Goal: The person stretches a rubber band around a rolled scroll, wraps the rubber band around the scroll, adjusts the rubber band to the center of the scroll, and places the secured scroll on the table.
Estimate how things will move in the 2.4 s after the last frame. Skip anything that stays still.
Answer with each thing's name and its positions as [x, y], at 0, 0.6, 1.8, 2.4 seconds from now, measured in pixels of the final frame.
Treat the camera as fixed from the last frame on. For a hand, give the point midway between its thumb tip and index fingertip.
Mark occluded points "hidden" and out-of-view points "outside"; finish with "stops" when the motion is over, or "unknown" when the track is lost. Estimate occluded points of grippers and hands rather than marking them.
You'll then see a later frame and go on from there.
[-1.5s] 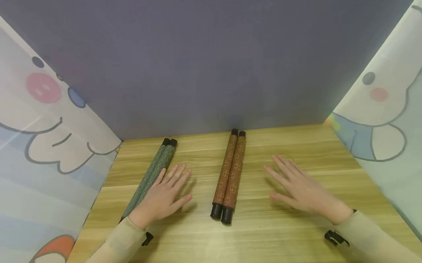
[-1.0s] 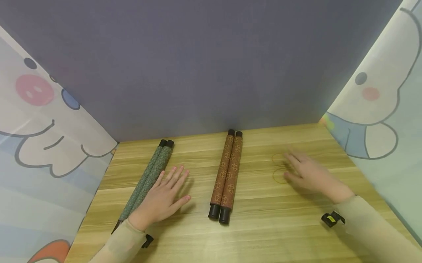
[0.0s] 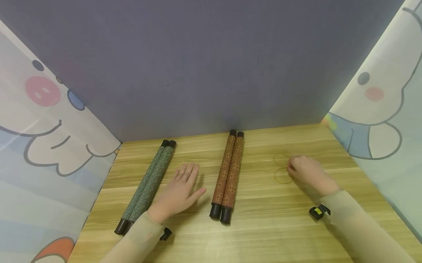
yellow rubber band: [284, 175] [280, 160] [234, 154] [231, 154]
left hand: [200, 179] [223, 175] [231, 166] [220, 159]
right hand: [294, 172] [283, 163] [243, 156] [241, 153]

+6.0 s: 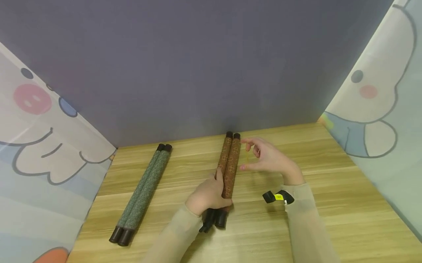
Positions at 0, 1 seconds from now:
brown patterned scroll: [228, 175] [211, 172]
left hand: [225, 187] [206, 178]

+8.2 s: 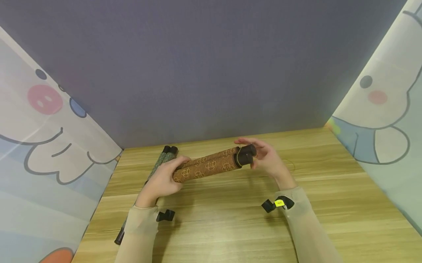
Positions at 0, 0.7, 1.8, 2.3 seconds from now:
right hand: [244, 154] [243, 154] [236, 162] [240, 163]

